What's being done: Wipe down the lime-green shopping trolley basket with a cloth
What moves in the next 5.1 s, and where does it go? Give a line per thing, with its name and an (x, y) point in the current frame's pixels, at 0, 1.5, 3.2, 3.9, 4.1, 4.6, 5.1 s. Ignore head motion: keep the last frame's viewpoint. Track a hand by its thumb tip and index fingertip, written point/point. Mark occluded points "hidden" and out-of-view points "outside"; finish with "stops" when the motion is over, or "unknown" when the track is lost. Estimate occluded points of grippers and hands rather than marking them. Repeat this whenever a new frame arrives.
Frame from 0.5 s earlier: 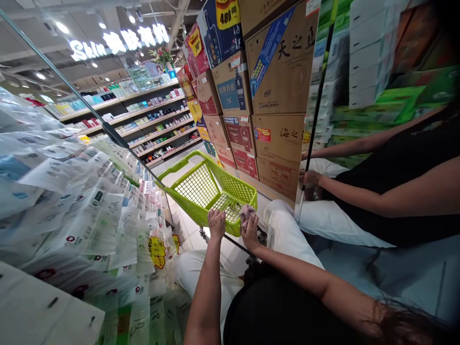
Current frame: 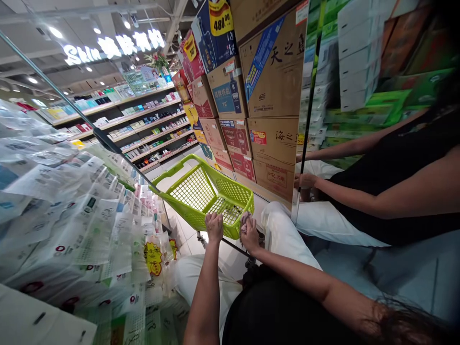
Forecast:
small greyish-purple cloth: (245, 219) (247, 215) (252, 213) (254, 204) (251, 216) stops
right hand: (245, 225)/(244, 215) (247, 221)/(245, 213) (253, 211)/(252, 207) (251, 208)/(253, 201) (250, 216)/(252, 211) (251, 217)/(252, 210) (251, 219)/(252, 213)

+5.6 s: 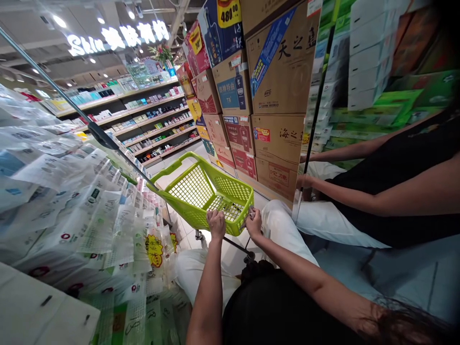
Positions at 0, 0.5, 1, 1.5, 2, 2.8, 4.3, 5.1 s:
small greyish-purple cloth: (250, 214) (250, 215) (250, 220) (250, 225) (248, 224) (239, 233) (246, 206) (250, 213)
left hand: (220, 214)/(225, 219) (221, 214)/(225, 218) (222, 213)/(225, 218) (222, 213)/(226, 219) (222, 213)/(226, 219) (224, 206)/(226, 212) (215, 206)/(216, 211) (218, 203)/(219, 209)

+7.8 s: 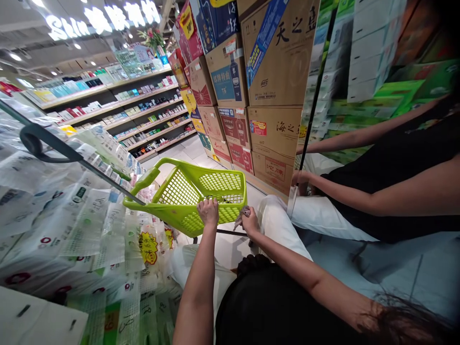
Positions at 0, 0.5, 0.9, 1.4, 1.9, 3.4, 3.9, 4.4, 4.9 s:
small greyish-purple cloth: (243, 212) (242, 213) (243, 204) (245, 199) (248, 197) (238, 196) (237, 197) (229, 198) (226, 199)
left hand: (215, 200)/(216, 205) (215, 200)/(215, 204) (216, 198)/(215, 203) (222, 197)/(220, 202) (214, 200)/(212, 205) (209, 205)/(209, 202) (206, 206)/(207, 203) (202, 205)/(204, 203) (201, 205)/(203, 205)

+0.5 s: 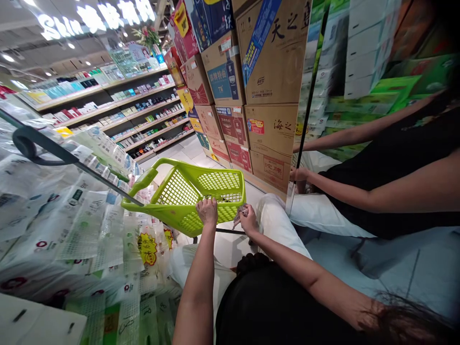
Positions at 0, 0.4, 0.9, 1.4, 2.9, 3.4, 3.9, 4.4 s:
small greyish-purple cloth: (241, 213) (242, 203) (243, 199) (246, 197) (237, 196) (235, 197) (227, 198) (225, 199)
left hand: (214, 200)/(213, 204) (215, 198)/(214, 203) (220, 197)/(219, 202) (213, 200)/(211, 205) (208, 206)/(207, 203) (205, 206)/(206, 203) (201, 205)/(203, 204) (199, 206)/(202, 206)
right hand: (242, 213)/(243, 209) (243, 213)/(239, 201) (243, 205)/(240, 197) (249, 200)/(244, 195) (243, 197)/(239, 193) (237, 200)/(234, 196) (229, 204)/(227, 200) (228, 203)/(226, 200)

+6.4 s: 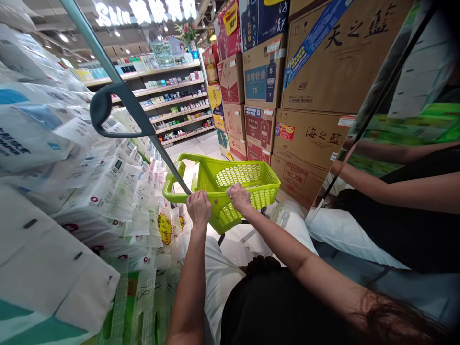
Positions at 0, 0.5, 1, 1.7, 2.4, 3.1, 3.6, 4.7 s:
lime-green shopping trolley: (226, 190) (223, 191) (224, 190) (224, 187) (226, 187) (222, 185) stops
small greyish-purple cloth: (231, 192) (219, 195) (242, 193) (275, 188) (275, 188) (269, 188) (265, 186) (270, 185)
left hand: (205, 193)/(209, 193) (193, 197)/(199, 196) (198, 196)/(203, 195) (219, 189)/(221, 189) stops
right hand: (232, 194)/(231, 194) (217, 196)/(216, 196) (244, 197)/(241, 188) (277, 189)/(282, 183) (276, 190)/(278, 185) (270, 192)/(269, 185) (263, 183)/(267, 181) (267, 185)/(270, 179)

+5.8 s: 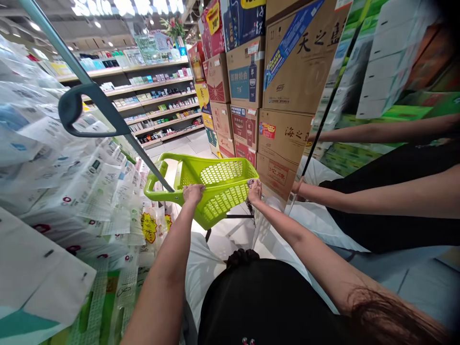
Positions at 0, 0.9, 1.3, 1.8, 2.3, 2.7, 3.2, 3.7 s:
lime-green shopping trolley: (208, 187) (208, 187) (205, 186) (206, 184) (203, 180) (201, 175) (200, 171) (202, 169)
small greyish-purple cloth: (252, 185) (247, 186) (254, 185) (251, 181) (252, 172) (247, 171) (233, 172) (239, 170)
left hand: (202, 189)/(205, 189) (202, 188)/(205, 190) (202, 189)/(205, 191) (201, 186)/(206, 188) (201, 181)/(205, 184) (199, 178)/(203, 180) (199, 172)/(202, 174) (199, 171)/(202, 173)
right hand: (251, 188)/(250, 182) (249, 189)/(247, 184) (255, 187)/(254, 183) (251, 183)/(252, 178) (250, 177)/(250, 174) (244, 174)/(245, 171) (237, 172)/(237, 168) (237, 174)/(239, 169)

